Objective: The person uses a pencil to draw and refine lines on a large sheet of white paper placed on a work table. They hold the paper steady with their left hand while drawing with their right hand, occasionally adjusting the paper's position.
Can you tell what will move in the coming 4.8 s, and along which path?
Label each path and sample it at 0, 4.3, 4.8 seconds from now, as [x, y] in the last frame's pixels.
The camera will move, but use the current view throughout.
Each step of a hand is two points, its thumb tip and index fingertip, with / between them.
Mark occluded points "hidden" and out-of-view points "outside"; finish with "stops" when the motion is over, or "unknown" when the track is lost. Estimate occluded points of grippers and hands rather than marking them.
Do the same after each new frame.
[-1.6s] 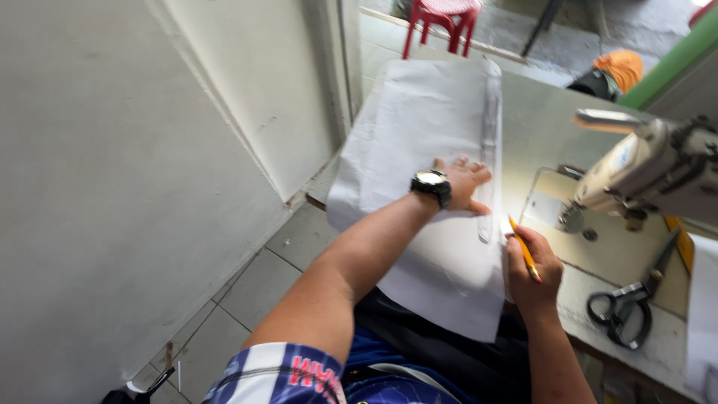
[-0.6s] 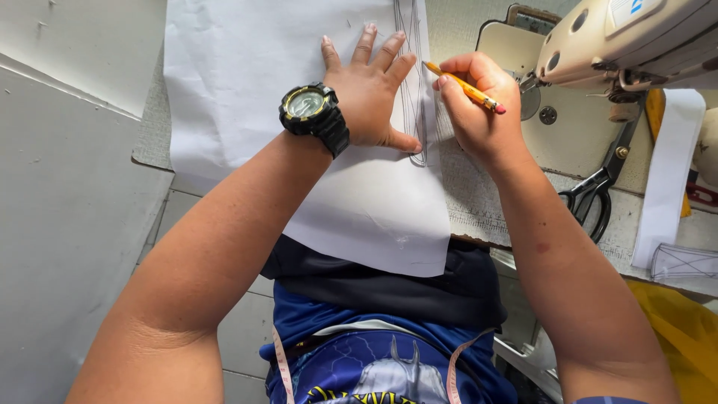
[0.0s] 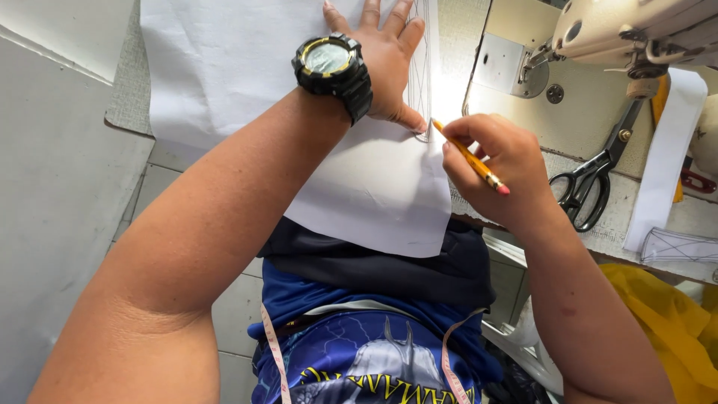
yellow pencil: [470, 157] [509, 150] [517, 146]
right hand: [449, 149]/[444, 140] [472, 137]/[467, 145] [478, 133]/[471, 145]

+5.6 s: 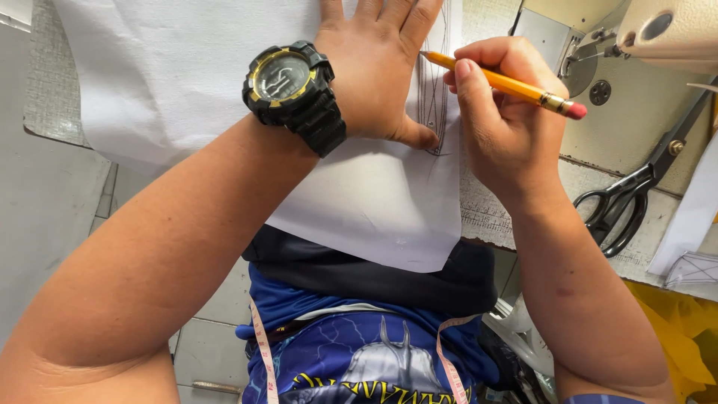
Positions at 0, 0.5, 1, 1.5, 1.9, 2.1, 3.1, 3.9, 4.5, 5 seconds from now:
yellow pencil: [503, 83] [527, 122] [501, 160] [495, 170] [496, 168] [496, 168] [450, 174] [506, 74] outside outside
left hand: [439, 146]/outside [439, 150]/outside [442, 102]/outside [442, 103]/outside [441, 104]/outside [443, 104]/outside outside outside outside outside
right hand: [465, 64]/[457, 68] [479, 97]/[473, 115] [471, 132]/[463, 145] [461, 141]/[458, 157] [467, 139]/[457, 149] [468, 139]/[456, 151] [432, 149]/[433, 139] [483, 43]/outside outside outside

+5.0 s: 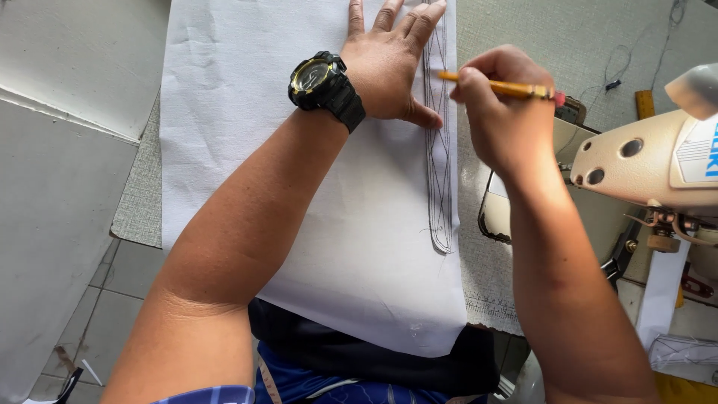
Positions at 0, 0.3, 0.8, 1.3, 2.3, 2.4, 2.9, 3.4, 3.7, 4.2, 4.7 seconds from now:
yellow pencil: [500, 88] [464, 129] [485, 132] [479, 117] [496, 154] [499, 157] [488, 184] [500, 121] [499, 122] [476, 129] [492, 132]
large white sheet of paper: [309, 118] [309, 118] [309, 118] [309, 118] [309, 118] [309, 118] [309, 118] [309, 118] [335, 84] [330, 94] [328, 101]
narrow stitched white template strip: [435, 90] [435, 90] [435, 90] [435, 90] [435, 90] [435, 90] [435, 90] [435, 90] [434, 77] [497, 48] [484, 71]
left hand: [442, 131]/[439, 2] [443, 124]/[441, 6] [442, 173]/[439, 64] [441, 184]/[439, 62] [438, 221]/[453, 116] [441, 223]/[453, 114] [444, 228]/[451, 117] [439, 226]/[441, 134] [441, 172]/[443, 133] [407, 106]/[407, 68] [426, 122]/[425, 70]
right hand: [468, 73]/[460, 82] [447, 113]/[442, 92] [468, 116]/[469, 100] [453, 98]/[446, 104] [469, 138]/[463, 153] [467, 141]/[461, 159] [457, 173]/[459, 195] [488, 110]/[482, 89] [480, 113]/[479, 94] [467, 126]/[491, 97] [489, 120]/[496, 100]

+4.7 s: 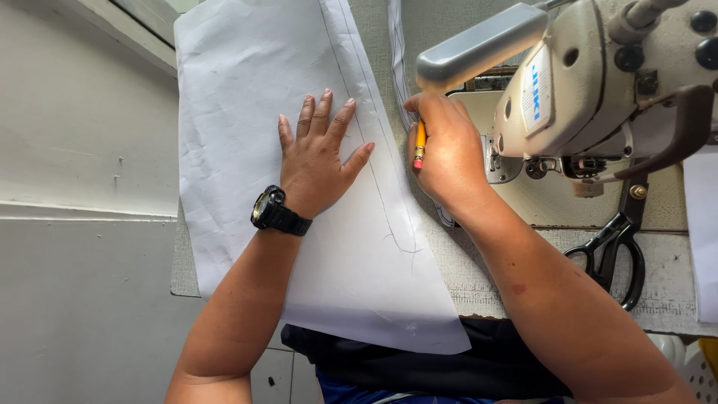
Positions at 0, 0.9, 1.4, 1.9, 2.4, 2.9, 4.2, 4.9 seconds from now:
yellow pencil: [421, 135] [434, 168] [421, 229] [411, 260] [422, 273] [438, 282] [415, 289] [446, 285]
large white sheet of paper: [289, 157] [302, 178] [298, 192] [292, 179] [286, 173] [282, 165] stops
narrow stitched white template strip: [404, 84] [406, 135] [407, 128] stops
left hand: [368, 146]/[353, 105] [366, 146]/[334, 117] [379, 168]/[361, 121] [383, 174]/[365, 118] [397, 200]/[371, 123] [408, 215]/[375, 116] [403, 227]/[374, 115] [406, 198]/[379, 117]
right hand: [415, 125]/[408, 108] [428, 175]/[419, 166] [399, 216]/[395, 185] [393, 252]/[387, 221] [396, 245]/[391, 225] [413, 249]/[406, 239] [388, 251]/[388, 248] [412, 251]/[414, 248]

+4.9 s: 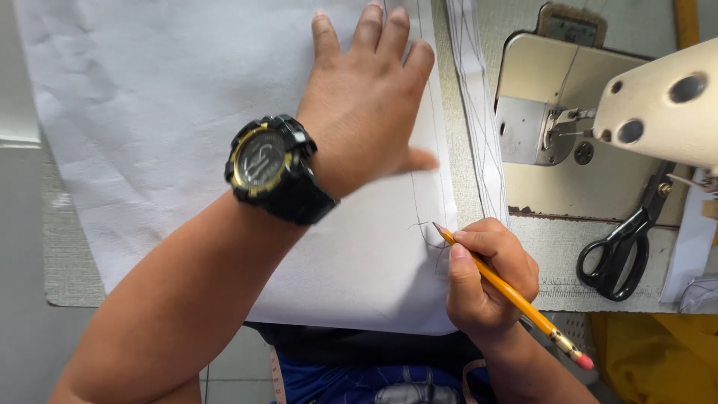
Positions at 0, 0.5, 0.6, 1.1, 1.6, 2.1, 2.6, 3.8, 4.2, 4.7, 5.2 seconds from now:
yellow pencil: [513, 295] [487, 307] [489, 309] [432, 266] [309, 164] [286, 310] [414, 328] [517, 305] [515, 307] [518, 306] [489, 319]
large white sheet of paper: [247, 95] [258, 127] [270, 145] [259, 273] [182, 201] [187, 169] [239, 187] [240, 192] [240, 192] [240, 192] [259, 192]
left hand: [434, 169]/[419, 46] [442, 64]/outside [437, 98]/outside [415, 290]/[388, 199] [261, 211]/[224, 114] [254, 159]/[131, 85] [343, 200]/[277, 103] [429, 262]/[369, 149] stops
right hand: [461, 247]/[461, 242] [469, 261]/[477, 237] [467, 267]/[479, 239] [415, 238]/[398, 212] [310, 154]/[278, 122] [276, 292]/[249, 268] [388, 304]/[384, 276] [454, 277]/[446, 273] [452, 276]/[443, 271] [453, 280]/[445, 280] [474, 278]/[485, 249]

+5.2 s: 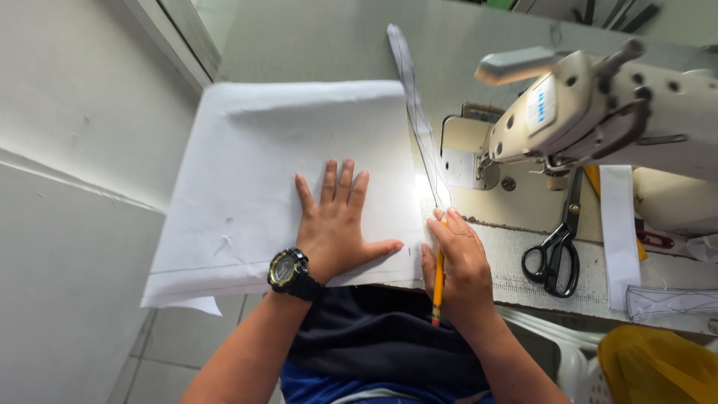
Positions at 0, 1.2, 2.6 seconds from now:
yellow pencil: [439, 275] [393, 278] [607, 272]
large white sheet of paper: [295, 191] [289, 189] [264, 174]
left hand: [402, 248]/[363, 176] [298, 230]/[245, 196] [319, 197]/[279, 153]
right hand: [426, 246]/[429, 222] [386, 253]/[387, 243] [617, 296]/[615, 288]

